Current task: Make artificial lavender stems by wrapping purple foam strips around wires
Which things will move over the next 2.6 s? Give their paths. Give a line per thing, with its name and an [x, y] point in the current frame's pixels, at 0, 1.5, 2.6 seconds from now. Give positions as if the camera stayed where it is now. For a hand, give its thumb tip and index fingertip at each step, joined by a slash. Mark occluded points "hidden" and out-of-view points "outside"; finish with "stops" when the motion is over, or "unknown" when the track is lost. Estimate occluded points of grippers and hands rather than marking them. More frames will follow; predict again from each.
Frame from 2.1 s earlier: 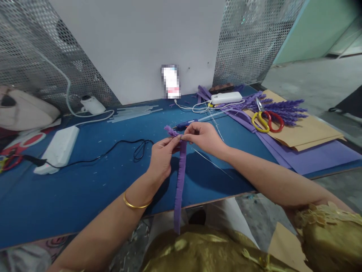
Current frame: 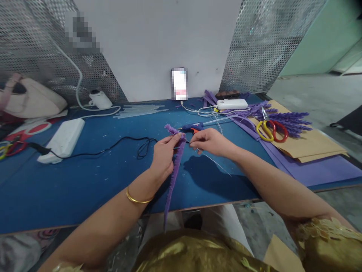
purple foam strip on wire stem: [180, 147] [180, 145] [167, 139]
blue hot glue gun: [193, 127] [198, 113] [189, 139]
left hand: [185, 134]/[183, 135] [181, 132]/[185, 133] [169, 121]/[169, 124]
right hand: [190, 146]/[192, 149] [202, 125]/[204, 124] [186, 147]/[198, 144]

